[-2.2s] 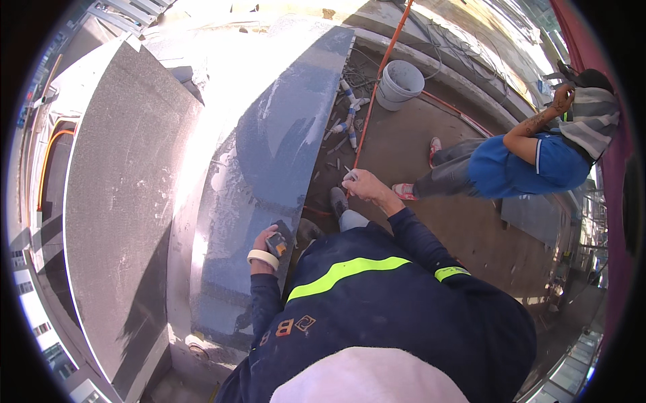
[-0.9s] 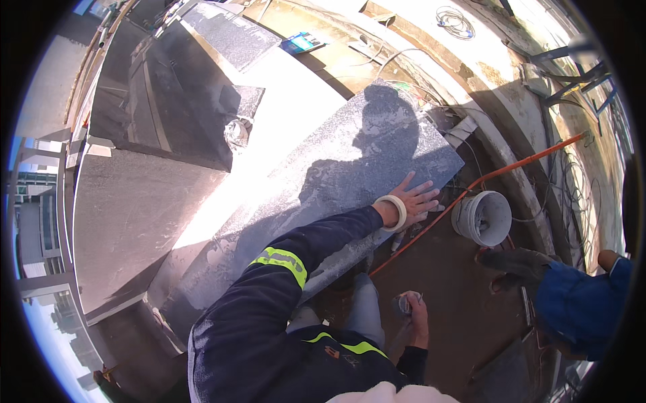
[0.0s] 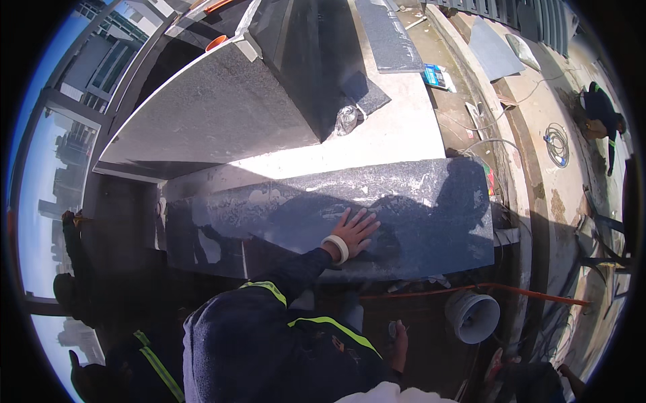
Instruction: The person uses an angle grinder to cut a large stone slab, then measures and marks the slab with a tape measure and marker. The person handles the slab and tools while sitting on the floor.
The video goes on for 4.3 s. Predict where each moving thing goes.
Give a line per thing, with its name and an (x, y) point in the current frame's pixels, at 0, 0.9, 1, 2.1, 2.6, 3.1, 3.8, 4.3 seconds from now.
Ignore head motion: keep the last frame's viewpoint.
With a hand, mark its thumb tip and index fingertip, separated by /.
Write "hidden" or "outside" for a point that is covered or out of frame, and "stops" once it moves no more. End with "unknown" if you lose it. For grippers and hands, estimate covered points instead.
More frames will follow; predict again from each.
black and orange tape measure: (394, 329) (332, 319) (324, 314) (264, 215) stops
slim marker pen: hidden hidden hidden (383, 227) (359, 249) (355, 239) (351, 236) (349, 240)
left hand: (367, 238)/(375, 219) (231, 207)/(223, 201) (210, 193)/(201, 186) (243, 230)/(236, 214) (242, 229)/(235, 215) stops
right hand: (402, 322)/(394, 323) (350, 306)/(347, 313) (340, 301)/(340, 307) (386, 234)/(394, 219) (341, 255)/(365, 257) (335, 253)/(353, 255) stops

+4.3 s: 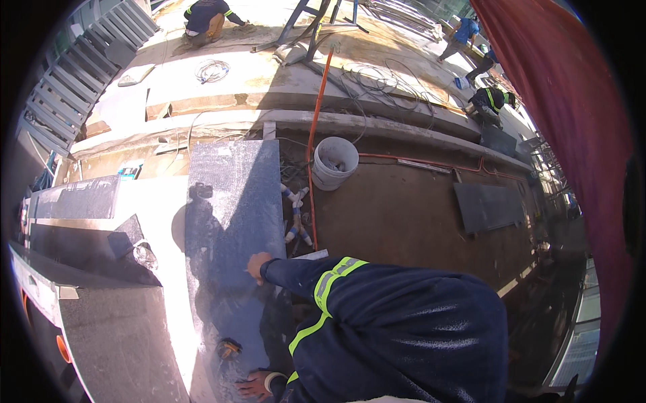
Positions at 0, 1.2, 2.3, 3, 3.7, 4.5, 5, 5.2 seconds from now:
slim marker pen: (246, 271) (241, 262) (240, 257) stops
right hand: (259, 284)/(257, 271) (250, 277)/(255, 263) (250, 270)/(257, 253) (250, 274)/(257, 256) (251, 272)/(258, 255) (252, 270)/(258, 253) stops

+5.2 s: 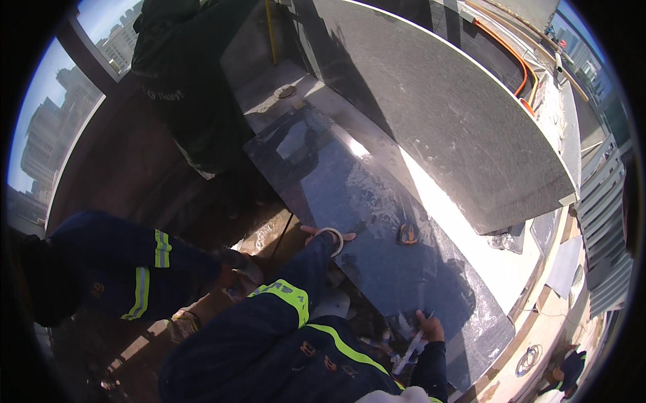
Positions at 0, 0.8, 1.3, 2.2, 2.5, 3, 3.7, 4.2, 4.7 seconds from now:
slim marker pen: (431, 314) (428, 313) (430, 315) (431, 315) (432, 316) (431, 315) (419, 305) (423, 305) hidden
left hand: (355, 235)/(328, 238) (351, 237)/(323, 241) (354, 237)/(327, 242) (352, 236)/(329, 245) (352, 236)/(329, 249) (351, 234)/(328, 241) (355, 225)/(335, 234) (356, 222)/(335, 229) (353, 225)/(318, 225)
right hand: (418, 312)/(423, 327) (416, 311)/(421, 326) (418, 311)/(423, 327) (417, 311)/(422, 324) (418, 313)/(424, 323) (416, 311)/(422, 323) (409, 306)/(412, 313) stops

